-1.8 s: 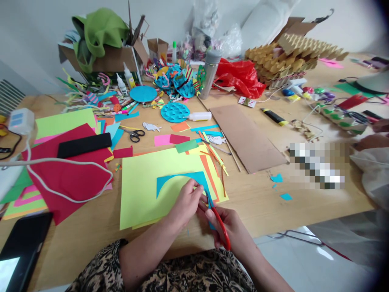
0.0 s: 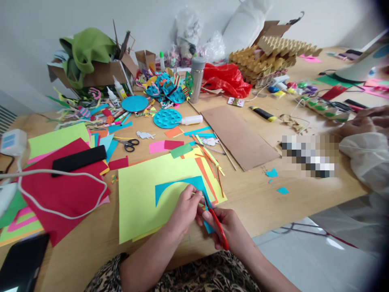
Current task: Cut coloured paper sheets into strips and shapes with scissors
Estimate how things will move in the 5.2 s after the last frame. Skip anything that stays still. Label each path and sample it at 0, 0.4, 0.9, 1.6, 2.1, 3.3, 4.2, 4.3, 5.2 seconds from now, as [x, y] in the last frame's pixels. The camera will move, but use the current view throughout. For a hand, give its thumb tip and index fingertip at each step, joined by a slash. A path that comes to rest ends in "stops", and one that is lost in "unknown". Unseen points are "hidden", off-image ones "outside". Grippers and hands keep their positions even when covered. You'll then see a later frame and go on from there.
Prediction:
blue paper sheet with curved cutout: [188, 180] [190, 179] [190, 180] [191, 181] [192, 182] [192, 184] [192, 183] [192, 184] [194, 187]
right hand: [199, 213]/[206, 227] [199, 212]/[207, 226] [199, 212]/[207, 226] [201, 207]/[201, 224] [201, 206]/[202, 224] [202, 206]/[204, 222] [200, 206]/[202, 222] [199, 208]/[201, 223] [201, 205]/[200, 222]

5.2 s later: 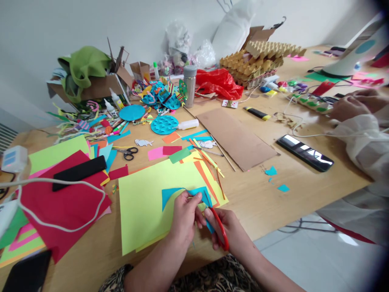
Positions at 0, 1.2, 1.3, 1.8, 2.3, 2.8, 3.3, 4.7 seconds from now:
red-handled scissors: [217, 221] [216, 215] [216, 214] [223, 198] [228, 176] [220, 218] [240, 229] hidden
blue paper sheet with curved cutout: [194, 191] [194, 193] [194, 193] [187, 189] [176, 185] [166, 184] [168, 181] [176, 176]
left hand: [204, 192]/[198, 200] [204, 194]/[200, 202] [204, 194]/[199, 202] [197, 187]/[193, 192] [181, 185]/[182, 192] [173, 185]/[175, 197] [175, 180]/[173, 186] [180, 180]/[181, 187]
right hand: [202, 209]/[203, 227] [202, 207]/[205, 226] [201, 207]/[205, 226] [207, 190]/[217, 207] [214, 174]/[226, 183] [219, 220]/[227, 218] [232, 226]/[242, 228] unknown

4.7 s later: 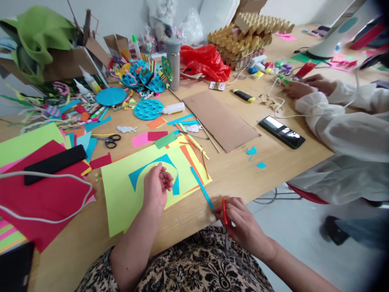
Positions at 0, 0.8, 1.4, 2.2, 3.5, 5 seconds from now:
red-handled scissors: hidden [227, 188] [213, 192] [210, 188] [210, 207] [210, 207]
long blue paper strip: hidden [191, 177] [184, 178] [177, 171] [176, 167] [177, 167]
left hand: [164, 164]/[166, 170] [189, 172]/[191, 176] [183, 168]/[186, 172] [191, 174]/[194, 177] [193, 182]/[193, 173] [193, 181]/[192, 172]

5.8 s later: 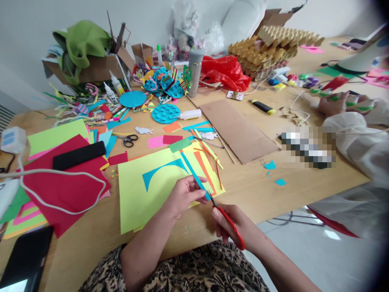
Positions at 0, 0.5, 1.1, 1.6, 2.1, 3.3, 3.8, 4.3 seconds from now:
red-handled scissors: [224, 217] [224, 200] [242, 170] [229, 172] [221, 167] [239, 206] [222, 206] [224, 203]
long blue paper strip: [194, 175] [199, 173] [219, 156] [216, 152] [213, 147] [220, 159] stops
left hand: [209, 193]/[208, 182] [213, 193]/[210, 182] [207, 185]/[205, 176] [191, 171]/[190, 168] [185, 168]/[184, 166] [158, 159]/[156, 156] [167, 164]/[166, 161] [173, 166]/[172, 164]
right hand: [208, 212]/[217, 229] [207, 196]/[213, 203] [228, 169]/[236, 177] [227, 167]/[225, 168] [219, 163]/[216, 161] [241, 202]/[239, 207] [228, 206]/[221, 202] [243, 154]/[243, 145]

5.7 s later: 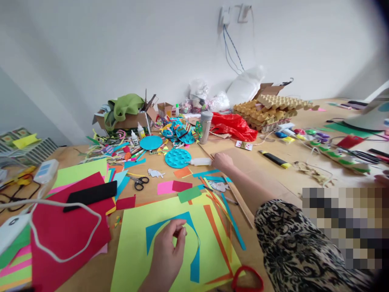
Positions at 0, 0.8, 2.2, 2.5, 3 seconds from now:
blue paper sheet with curved cutout: [184, 217] [184, 217] [184, 217] [184, 219] [237, 230]
thin wooden stick: [208, 154] [232, 191] [226, 194] stops
left hand: [183, 229]/[186, 224] [186, 231]/[187, 227] [162, 222]/[163, 216] [158, 225]/[161, 222] [163, 219]/[163, 214]
right hand: [212, 162]/[215, 159] [245, 210]/[249, 216] [220, 208]/[222, 209] [200, 241]/[201, 241] [269, 248]/[276, 259]

